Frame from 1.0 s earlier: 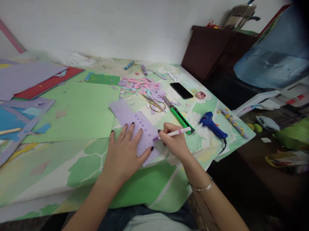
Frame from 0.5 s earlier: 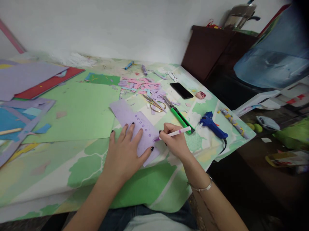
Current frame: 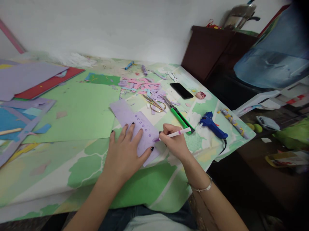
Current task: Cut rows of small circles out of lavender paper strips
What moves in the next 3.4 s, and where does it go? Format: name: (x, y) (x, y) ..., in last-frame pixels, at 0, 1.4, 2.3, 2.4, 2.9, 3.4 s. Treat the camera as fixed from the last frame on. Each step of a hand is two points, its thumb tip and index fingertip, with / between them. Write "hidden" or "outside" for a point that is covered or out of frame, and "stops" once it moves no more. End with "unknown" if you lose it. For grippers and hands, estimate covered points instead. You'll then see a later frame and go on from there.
white and purple marker pen: (173, 134) (173, 134) (186, 129) (187, 128) (186, 127) (160, 99)
long plain lavender paper strip: (127, 120) (127, 120) (127, 135) (125, 133) (120, 123) (120, 123)
right hand: (162, 134)/(171, 137) (162, 134)/(170, 138) (175, 120)/(173, 121) (177, 120)/(174, 119) (174, 116)/(174, 120) (169, 82)/(163, 82)

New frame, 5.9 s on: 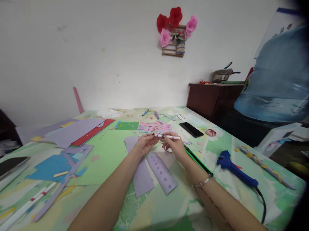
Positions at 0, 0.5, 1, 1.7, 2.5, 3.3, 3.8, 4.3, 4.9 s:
white and purple marker pen: (168, 137) (169, 138) (162, 129) (133, 135) (139, 136) (132, 138) stops
green and black utility knife: (196, 158) (196, 158) (196, 158) (191, 156) (175, 141) (174, 142) (169, 142) (165, 141) (163, 118)
right hand: (163, 137)/(162, 135) (163, 137)/(164, 138) (168, 133)/(168, 132) (183, 144)/(184, 143) (174, 138)/(172, 133) (175, 145)/(171, 133) (168, 147)/(166, 134) (164, 147)/(163, 133) (175, 120)/(166, 128)

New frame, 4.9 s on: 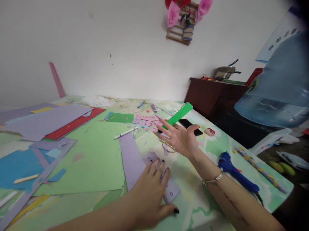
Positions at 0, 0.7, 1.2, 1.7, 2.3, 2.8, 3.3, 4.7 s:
green and black utility knife: (178, 116) (162, 139) (160, 135) (172, 135) (169, 138) (171, 139) (174, 140) (177, 143)
left hand: (180, 212)/(171, 171) (156, 186)/(160, 169) (162, 182)/(160, 169) (162, 179)/(160, 167) (162, 191)/(160, 167) (158, 186)/(160, 169) (159, 180)/(160, 170) (156, 179)/(159, 167)
right hand: (185, 119)/(172, 126) (152, 147)/(153, 140) (157, 138)/(151, 138) (156, 148)/(156, 141) (151, 151)/(151, 149) (152, 153)/(150, 152) stops

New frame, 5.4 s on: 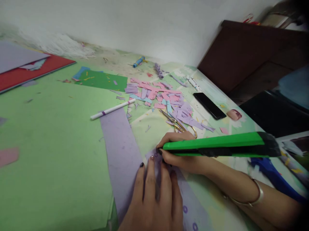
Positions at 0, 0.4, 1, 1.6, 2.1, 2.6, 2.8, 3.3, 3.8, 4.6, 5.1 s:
lavender paper strip with drawn circles: (183, 196) (183, 196) (183, 196) (177, 188) (173, 182) (169, 151) (177, 160) (163, 170) stops
green and black utility knife: (217, 145) (217, 144) (221, 140) (241, 148) (243, 150) (261, 143) (260, 145) (215, 144) (204, 138) (207, 139) (209, 139)
left hand: (169, 198)/(174, 175) (169, 199)/(174, 176) (164, 200)/(172, 177) (166, 177)/(162, 144) (158, 147)/(159, 157) (154, 145)/(148, 148) (160, 159)/(156, 167) (151, 160)/(146, 162) stops
right hand: (162, 151)/(159, 151) (163, 152)/(159, 151) (163, 147)/(162, 148) (178, 129)/(176, 128) (178, 129)/(176, 127) (192, 119)/(190, 118) (188, 129)/(185, 128) (166, 164)/(161, 161) (169, 167)/(163, 163) stops

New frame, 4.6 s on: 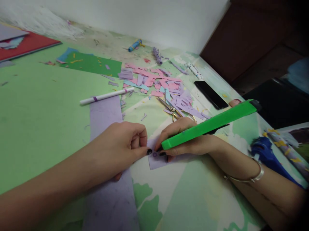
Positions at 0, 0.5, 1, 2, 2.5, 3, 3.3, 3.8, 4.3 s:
lavender paper strip with drawn circles: (159, 158) (159, 158) (159, 158) (159, 158) (159, 158) (159, 158) (171, 150) (168, 149) (164, 142)
green and black utility knife: (209, 126) (211, 126) (215, 128) (229, 152) (233, 152) (238, 146) (255, 128) (290, 144) (220, 142)
left hand: (147, 149)/(142, 153) (147, 149)/(142, 153) (150, 150)/(143, 152) (150, 150)/(152, 144) (150, 149)/(152, 143) (152, 148)/(152, 142) (150, 149)/(149, 151) (155, 150)/(146, 147) (147, 147)/(140, 153)
right hand: (164, 157)/(157, 152) (164, 155)/(159, 152) (164, 154)/(158, 152) (164, 153)/(157, 153) (165, 153)/(159, 153) (166, 151)/(160, 149) (180, 128)/(177, 125) (194, 119)/(190, 113) (160, 162)/(155, 157)

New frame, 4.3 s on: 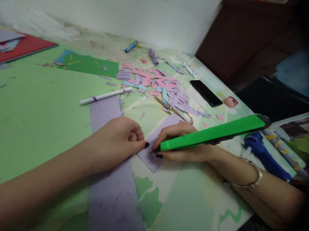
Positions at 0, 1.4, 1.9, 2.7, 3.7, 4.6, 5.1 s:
green and black utility knife: (212, 134) (213, 133) (222, 139) (222, 151) (219, 158) stops

